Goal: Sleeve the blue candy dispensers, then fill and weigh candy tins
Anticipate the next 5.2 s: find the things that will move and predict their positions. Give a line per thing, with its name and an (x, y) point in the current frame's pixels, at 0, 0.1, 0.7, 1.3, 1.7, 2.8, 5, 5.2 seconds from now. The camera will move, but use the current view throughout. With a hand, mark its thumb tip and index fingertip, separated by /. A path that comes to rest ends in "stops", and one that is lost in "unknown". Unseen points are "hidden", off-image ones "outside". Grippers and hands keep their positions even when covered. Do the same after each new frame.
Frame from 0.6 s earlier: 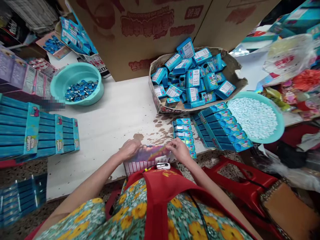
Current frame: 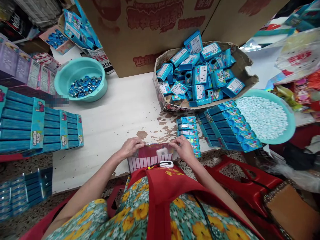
holographic sticker sheet: (150, 156) (150, 155) (144, 156) (148, 153) (149, 154) (154, 147) stops
pack of blue candy dispensers: (234, 126) (234, 126) (234, 126) (234, 126) (234, 126) (234, 126) (231, 124) (219, 126)
left hand: (144, 144)/(143, 147) (144, 144)/(143, 147) (130, 145)/(128, 149) (167, 142)/(166, 141) (168, 139)/(167, 144) (183, 117)/(183, 115) (214, 112)/(217, 115) (213, 112)/(220, 121)
right hand: (172, 142)/(172, 145) (168, 142)/(168, 139) (149, 144)/(152, 145) (170, 142)/(170, 145) (172, 146)/(167, 138) (191, 117)/(192, 117) (245, 141)/(232, 136) unknown

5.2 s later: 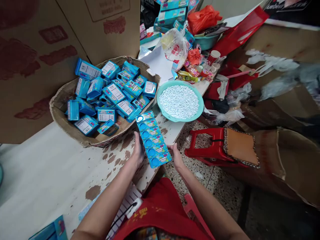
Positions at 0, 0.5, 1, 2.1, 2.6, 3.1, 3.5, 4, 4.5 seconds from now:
holographic sticker sheet: (115, 207) (115, 207) hidden (102, 232) outside outside outside (102, 239) outside
pack of blue candy dispensers: (155, 144) (150, 152) (142, 151) stops
holographic sticker strip: hidden hidden hidden hidden (142, 192) (158, 165) (161, 163) stops
left hand: (138, 132)/(153, 131) (143, 141)/(157, 138) unknown

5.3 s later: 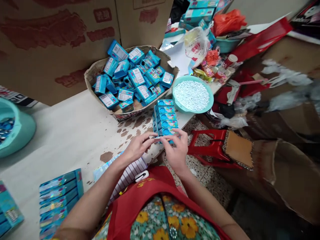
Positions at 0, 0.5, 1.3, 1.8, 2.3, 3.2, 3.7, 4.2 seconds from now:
holographic sticker sheet: (125, 175) (125, 175) (124, 175) (115, 183) (125, 173) (125, 173) (124, 174) (115, 182)
holographic sticker strip: (159, 138) (169, 132) stops
holographic sticker strip: hidden hidden hidden hidden (130, 154) (168, 124) stops
left hand: (155, 141)/(156, 141) (163, 132)/(162, 129) (123, 156)/(123, 157) (119, 157)/(119, 163) (132, 154)/(133, 151) (155, 131)/(153, 132) (119, 159)/(118, 157) (114, 161)/(114, 166)
right hand: (164, 139)/(164, 139) (173, 129)/(180, 126) (133, 157)/(134, 155) (126, 167)/(119, 158) (136, 153)/(137, 155) (180, 122)/(181, 120) (134, 155)/(134, 152) (123, 171)/(116, 162)

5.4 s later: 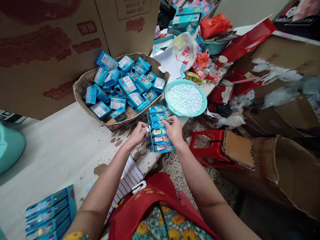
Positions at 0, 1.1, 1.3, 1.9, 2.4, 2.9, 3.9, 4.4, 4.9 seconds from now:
holographic sticker sheet: (122, 185) (122, 185) (122, 185) (122, 185) (122, 185) (122, 185) (112, 194) (119, 186) (119, 186)
holographic sticker strip: (149, 129) (144, 134) (145, 133) (145, 135) (158, 123) stops
holographic sticker strip: hidden hidden hidden hidden hidden hidden hidden (118, 166) (154, 119)
left hand: (146, 131)/(146, 127) (138, 135)/(141, 131) (139, 135)/(142, 131) (140, 136)/(144, 131) (152, 124)/(151, 122) (138, 139)/(137, 139) (101, 179)/(100, 186) (113, 172)/(116, 161) (147, 122)/(148, 119)
right hand: (163, 121)/(165, 121) (150, 130)/(149, 131) (151, 129)/(150, 131) (152, 131)/(151, 133) (162, 121)/(163, 122) (169, 123)/(171, 119) (114, 187)/(105, 177) (116, 168)/(119, 169) (158, 119)/(158, 120)

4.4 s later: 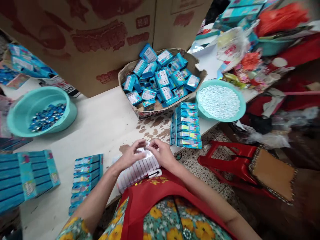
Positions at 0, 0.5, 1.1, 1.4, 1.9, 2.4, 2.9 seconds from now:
holographic sticker sheet: (136, 169) (136, 169) (136, 169) (138, 166) (134, 168) (133, 169) (129, 170)
holographic sticker strip: (145, 148) (186, 114) (187, 112) stops
left hand: (143, 150)/(144, 143) (181, 114)/(183, 111) (174, 122)/(171, 120) (135, 146)/(134, 146) (127, 153)/(126, 159) (128, 155)/(126, 160) (130, 144)/(134, 144)
right hand: (147, 148)/(149, 149) (192, 114)/(191, 115) (199, 112)/(202, 111) (154, 153)/(156, 146) (142, 153)/(142, 143) (134, 164)/(130, 155) (137, 147)/(138, 149)

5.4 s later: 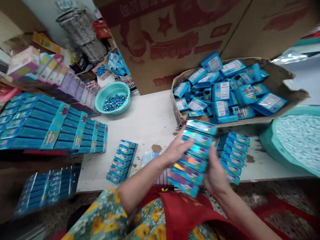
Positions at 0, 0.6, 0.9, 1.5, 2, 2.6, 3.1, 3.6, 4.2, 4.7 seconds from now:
holographic sticker sheet: (155, 168) (160, 170) (163, 172) (171, 171) (169, 171) (170, 169) (170, 169) (171, 169) (168, 171) (168, 171)
pack of blue candy dispensers: (193, 157) (108, 163) (118, 160) (118, 160) (118, 160) (118, 160) (118, 160) (123, 162) (110, 172) hidden
holographic sticker strip: (184, 183) (100, 184) (101, 183) (101, 183) hidden hidden hidden hidden hidden hidden
holographic sticker strip: hidden hidden hidden hidden hidden (206, 163) (223, 170) stops
left hand: (196, 140)/(190, 126) (111, 149)/(106, 139) (156, 158)/(159, 150) (168, 151)/(167, 154) (167, 150)/(167, 153) (209, 165)/(210, 165) (222, 166)/(222, 163) (175, 149)/(172, 150) (164, 152)/(163, 155) (164, 150)/(163, 153)
right hand: (211, 147)/(202, 136) (149, 153)/(151, 146) (172, 161)/(173, 158) (181, 154)/(181, 150) (169, 163)/(170, 158) (219, 168)/(217, 170) (235, 172)/(241, 176) (201, 165)/(205, 159) (169, 157)/(169, 148) (171, 159)/(172, 159)

